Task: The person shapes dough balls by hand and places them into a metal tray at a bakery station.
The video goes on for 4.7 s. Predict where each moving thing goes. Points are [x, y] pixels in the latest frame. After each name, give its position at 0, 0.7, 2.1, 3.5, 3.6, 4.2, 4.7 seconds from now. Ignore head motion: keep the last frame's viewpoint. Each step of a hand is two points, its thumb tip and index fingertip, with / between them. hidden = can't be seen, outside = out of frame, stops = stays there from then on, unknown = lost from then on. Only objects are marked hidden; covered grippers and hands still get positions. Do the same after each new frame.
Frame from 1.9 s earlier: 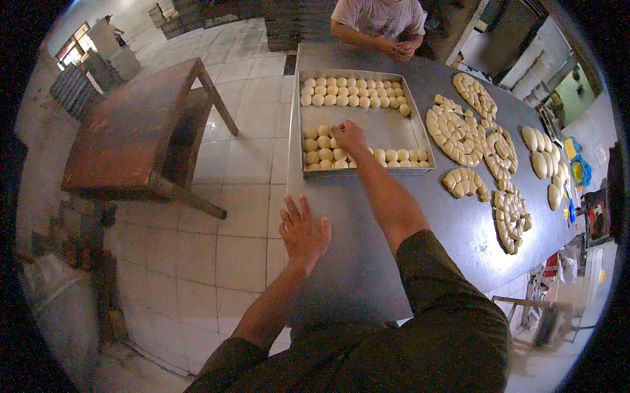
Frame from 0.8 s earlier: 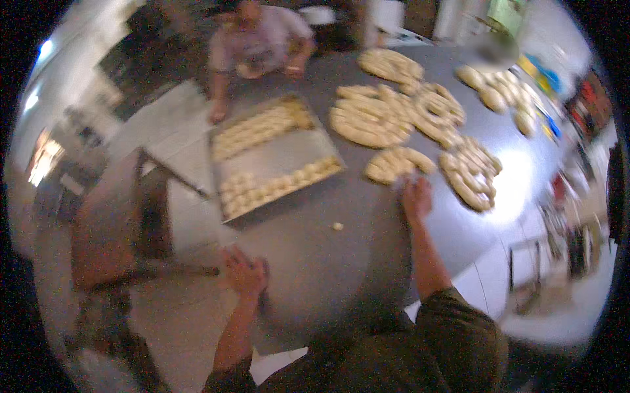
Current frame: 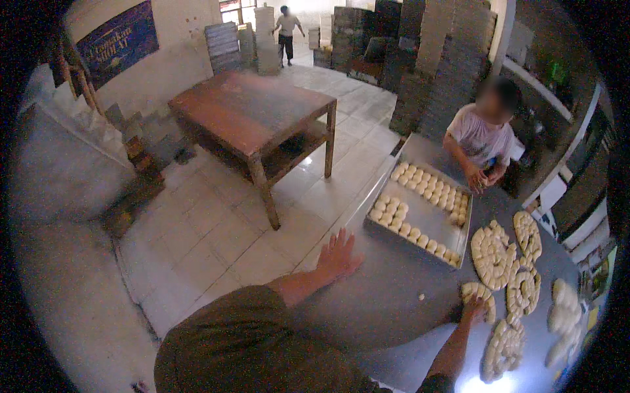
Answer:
round dough ball: [471, 324] [462, 341] hidden hidden hidden hidden [378, 299]
left hand: [359, 259]/[351, 234] [346, 223]/[341, 216] [367, 282]/[370, 268] [348, 280]/[347, 274] [369, 274]/[367, 269] [350, 269]/[351, 262] [337, 249]/[337, 236]
right hand: [482, 292]/[485, 298] [470, 337]/[468, 343] [428, 336]/[434, 336] [446, 346]/[449, 347] [455, 337]/[456, 338] [456, 348]/[457, 350] [376, 298]/[391, 289]

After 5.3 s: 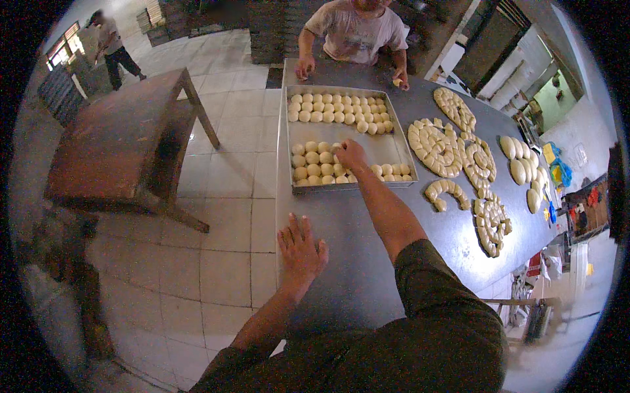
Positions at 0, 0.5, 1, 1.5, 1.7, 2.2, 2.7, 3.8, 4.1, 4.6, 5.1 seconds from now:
round dough ball: hidden hidden hidden hidden hidden hidden hidden hidden hidden [320, 242] [348, 147]
left hand: [320, 242]/[302, 218] [309, 242]/[293, 218] [298, 246]/[282, 225] [360, 237]/[352, 231] [329, 285]/[334, 267] [328, 248]/[323, 241] [321, 262]/[318, 255] [329, 257]/[324, 251] [321, 236]/[309, 220] [297, 223]/[280, 206] [327, 227]/[305, 204]
right hand: [337, 148]/[345, 143] [432, 204]/[446, 199] [452, 196]/[453, 202] [378, 263]/[378, 253] [416, 281]/[420, 272] [429, 255]/[433, 255] [418, 241]/[421, 242] [419, 244]/[423, 240] [429, 236]/[430, 237] [318, 240]/[320, 233] [347, 146]/[355, 138]

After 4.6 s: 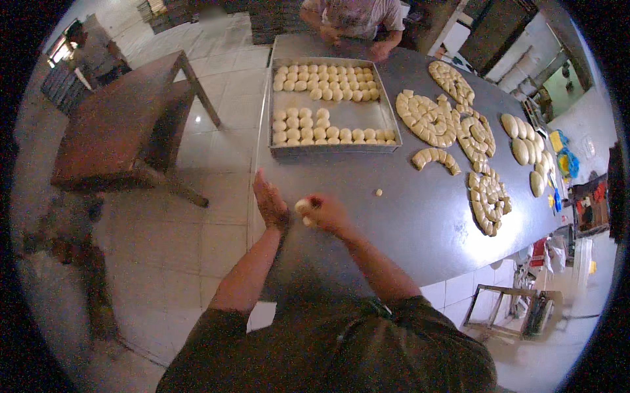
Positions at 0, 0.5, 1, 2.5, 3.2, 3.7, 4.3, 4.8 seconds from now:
round dough ball: [303, 206] [340, 115] [321, 112] hidden hidden hidden hidden hidden
round dough ball: hidden hidden hidden [361, 240] [384, 260] hidden hidden hidden
left hand: [281, 186]/[266, 168] [311, 191]/[291, 167] [312, 190]/[293, 166] [347, 212]/[343, 204] [294, 240]/[292, 232] [304, 207]/[298, 203] [296, 210]/[292, 205] [315, 210]/[314, 205]
right hand: [301, 203]/[305, 197] [339, 114]/[347, 107] [318, 118]/[330, 113] [378, 229]/[381, 223] [389, 250]/[396, 250] [403, 225]/[412, 222] [409, 224]/[411, 222] [410, 216]/[413, 217]

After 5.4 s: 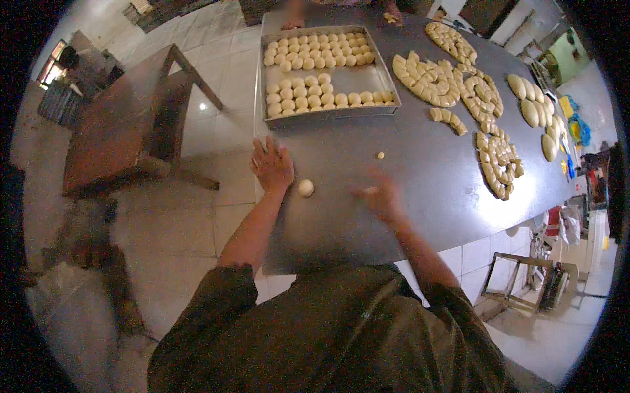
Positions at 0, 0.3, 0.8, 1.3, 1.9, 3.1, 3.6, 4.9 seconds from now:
round dough ball: [306, 188] [326, 129] [328, 86] [328, 86] hidden hidden hidden hidden
round dough ball: hidden [331, 147] [336, 92] [336, 92] hidden hidden hidden hidden
round dough ball: hidden hidden hidden [441, 113] [447, 160] hidden hidden hidden
left hand: [279, 152]/[265, 138] [287, 156]/[265, 141] [295, 156]/[266, 140] [288, 157]/[262, 139] [290, 150]/[265, 135] [311, 177]/[305, 170] [307, 191]/[301, 190] [301, 173]/[297, 163]
right hand: [358, 196]/[364, 180] [318, 127]/[326, 123] [330, 72]/[327, 68] [429, 101]/[438, 99] [441, 161]/[446, 156] [438, 191]/[443, 191] [430, 199]/[436, 196] [453, 183]/[454, 184]

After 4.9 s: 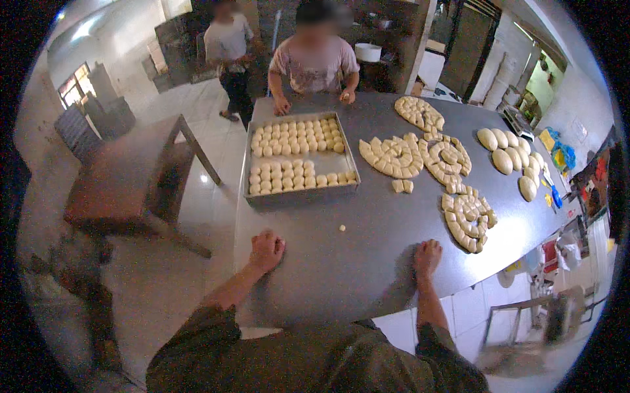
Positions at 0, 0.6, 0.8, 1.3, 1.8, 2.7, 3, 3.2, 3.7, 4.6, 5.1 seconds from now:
round dough ball: hidden [271, 247] [320, 161] [320, 164] hidden hidden hidden hidden hidden hidden hidden
round dough ball: [398, 186] [398, 186] [398, 186] [403, 188] [378, 202] hidden hidden hidden hidden hidden [284, 253]
round dough ball: [408, 186] [408, 186] [408, 186] hidden hidden hidden hidden hidden hidden hidden [314, 259]
left hand: [277, 244]/[274, 235] [253, 226]/[243, 215] [273, 227]/[256, 212] [272, 227]/[252, 209] [265, 226]/[246, 211] [287, 278]/[283, 267] [282, 256]/[275, 248] [262, 257]/[260, 247] [283, 249]/[279, 246] [284, 243]/[280, 239] [268, 228]/[251, 214]
right hand: [421, 248]/[423, 249] [270, 246]/[275, 240] [316, 169]/[323, 164] [408, 176]/[417, 178] [377, 195]/[379, 194] [358, 269]/[365, 265] [368, 255]/[372, 252] [374, 262]/[381, 257] [375, 244]/[383, 243] [394, 244]/[398, 245] [310, 259]/[317, 248]

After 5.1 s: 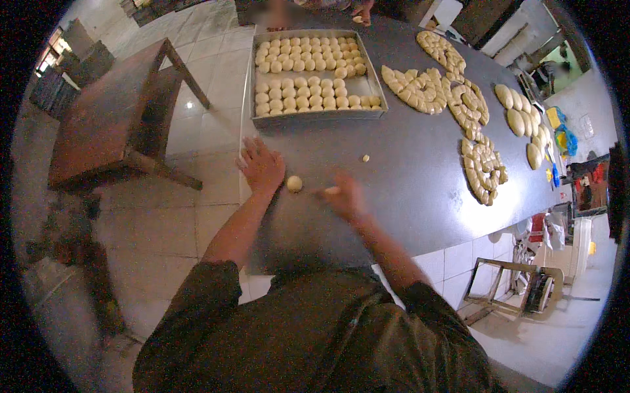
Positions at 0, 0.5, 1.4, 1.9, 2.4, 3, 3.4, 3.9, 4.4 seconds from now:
round dough ball: [294, 184] [355, 82] hidden hidden hidden hidden hidden hidden hidden
cut dough piece: hidden hidden [483, 180] [349, 178] [385, 178] [342, 203] stops
left hand: [274, 155]/[253, 139] [284, 157]/[257, 140] [257, 159]/[240, 145] [339, 192]/[338, 176] [372, 196]/[370, 178] [298, 196]/[291, 184] [275, 198]/[271, 192] [261, 176]/[252, 168] [287, 171]/[285, 166]
right hand: [324, 191]/[332, 177] [351, 81]/[360, 80] [469, 174]/[475, 174] [347, 180]/[344, 179] [392, 184]/[389, 175] [389, 195]/[396, 192] [395, 185]/[401, 183] [398, 181]/[406, 179] [396, 174]/[401, 172]

